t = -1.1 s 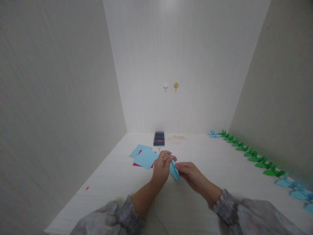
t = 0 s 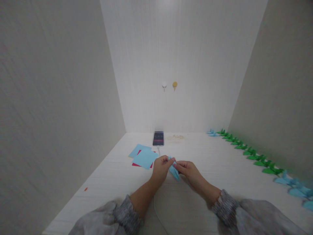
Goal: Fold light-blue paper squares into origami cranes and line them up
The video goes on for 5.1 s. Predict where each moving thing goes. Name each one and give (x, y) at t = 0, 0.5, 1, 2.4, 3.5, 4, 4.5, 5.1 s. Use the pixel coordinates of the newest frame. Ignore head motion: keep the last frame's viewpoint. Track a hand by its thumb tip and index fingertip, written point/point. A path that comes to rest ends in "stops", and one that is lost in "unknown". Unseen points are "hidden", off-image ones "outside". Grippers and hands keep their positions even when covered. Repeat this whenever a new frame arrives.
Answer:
partly folded light-blue paper crane: (174, 170) (171, 162) (175, 167) (176, 168) (176, 169) (176, 166) (176, 166) (177, 169)
left hand: (174, 159)/(172, 165) (170, 154)/(171, 159) (175, 160)/(173, 165) (177, 164)/(179, 161) (177, 164)/(176, 159) (174, 161)/(175, 155) (175, 161)/(175, 153) (178, 170)/(177, 161)
right hand: (175, 165)/(174, 171) (174, 170)/(176, 157) (181, 164)/(178, 161) (182, 165)/(178, 166) (181, 165)/(178, 166) (183, 163)/(179, 162) (183, 162)/(181, 162) (183, 165)/(179, 163)

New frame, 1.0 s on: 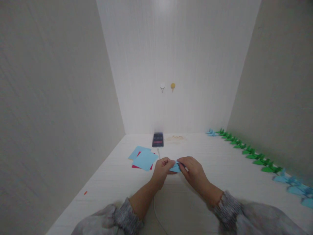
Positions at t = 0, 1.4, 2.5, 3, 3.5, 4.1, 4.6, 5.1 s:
left hand: (174, 160)/(173, 166) (176, 164)/(179, 162) (176, 165)/(176, 160) (174, 162)/(175, 155) (175, 161)/(174, 154) (178, 171)/(177, 162) (176, 167)/(176, 164) (178, 170)/(177, 163)

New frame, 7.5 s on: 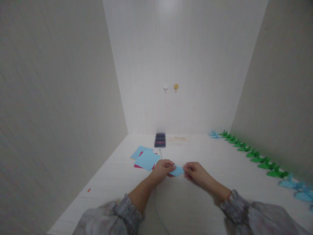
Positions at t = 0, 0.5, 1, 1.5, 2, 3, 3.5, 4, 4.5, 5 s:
left hand: (178, 166)/(176, 167) (177, 167)/(176, 171) (180, 172)/(177, 169) (180, 168)/(177, 170) (176, 161)/(179, 169) (177, 165)/(175, 167) (179, 171)/(177, 166) stops
right hand: (184, 169)/(185, 175) (177, 170)/(181, 176) (179, 167)/(182, 173) (180, 167)/(182, 173) (181, 166)/(183, 172) (184, 164)/(186, 171) (183, 166)/(181, 168) (183, 166)/(184, 174) (186, 163)/(188, 171) (179, 174)/(177, 171)

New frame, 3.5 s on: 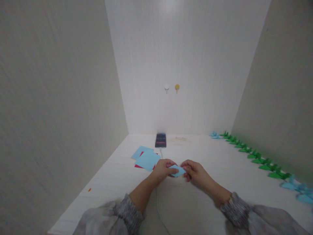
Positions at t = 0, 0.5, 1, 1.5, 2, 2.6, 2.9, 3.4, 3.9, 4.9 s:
left hand: (179, 171)/(177, 167) (179, 170)/(176, 165) (178, 168)/(175, 163) (179, 169)/(178, 164) (179, 172)/(177, 164) (179, 174)/(179, 162) (181, 174)/(179, 163) (180, 173)/(178, 163) (179, 171)/(176, 163) (180, 174)/(176, 161)
right hand: (184, 166)/(181, 168) (183, 166)/(185, 175) (186, 164)/(189, 172) (180, 175)/(178, 172) (180, 171)/(180, 173) (182, 167)/(182, 171) (182, 166)/(182, 170) (182, 167)/(181, 170) (181, 168)/(182, 169) (181, 168)/(182, 166)

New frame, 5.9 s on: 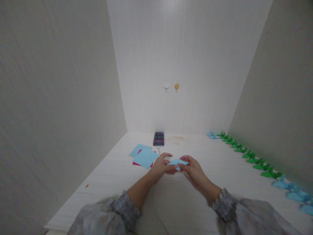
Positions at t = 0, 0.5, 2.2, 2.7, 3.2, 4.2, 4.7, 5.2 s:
partly folded light-blue paper crane: (178, 163) (177, 171) (173, 173) stops
left hand: (177, 168)/(172, 156) (176, 167)/(171, 156) (175, 175)/(175, 162) (176, 176)/(175, 165) (177, 172)/(175, 165) (176, 173)/(176, 163) (179, 175)/(177, 165) (180, 175)/(178, 166)
right hand: (179, 164)/(181, 159) (177, 172)/(178, 170) (177, 178)/(176, 177) (178, 179)/(175, 179) (177, 177)/(175, 178) (178, 180)/(173, 176) (177, 180)/(177, 178) (177, 181)/(176, 178)

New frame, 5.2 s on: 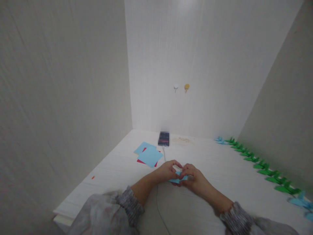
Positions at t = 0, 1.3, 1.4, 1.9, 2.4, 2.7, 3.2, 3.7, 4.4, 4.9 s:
partly folded light-blue paper crane: (178, 177) (178, 174) (178, 174) (179, 174) (180, 173) (180, 171) (179, 171) (180, 171) stops
left hand: (184, 179)/(183, 169) (181, 176)/(181, 163) (181, 175)/(181, 163) (181, 178)/(182, 163) (181, 176)/(181, 162) (181, 173)/(181, 162) (181, 171)/(181, 162) (182, 175)/(181, 163) (183, 175)/(180, 161) (183, 173)/(180, 163)
right hand: (180, 183)/(180, 180) (184, 174)/(181, 175) (184, 175)/(181, 176) (183, 173)/(184, 176) (184, 172)/(184, 175) (185, 172)/(185, 175) (184, 171)/(184, 174) (184, 170)/(184, 173) (183, 169)/(185, 164) (183, 169)/(188, 162)

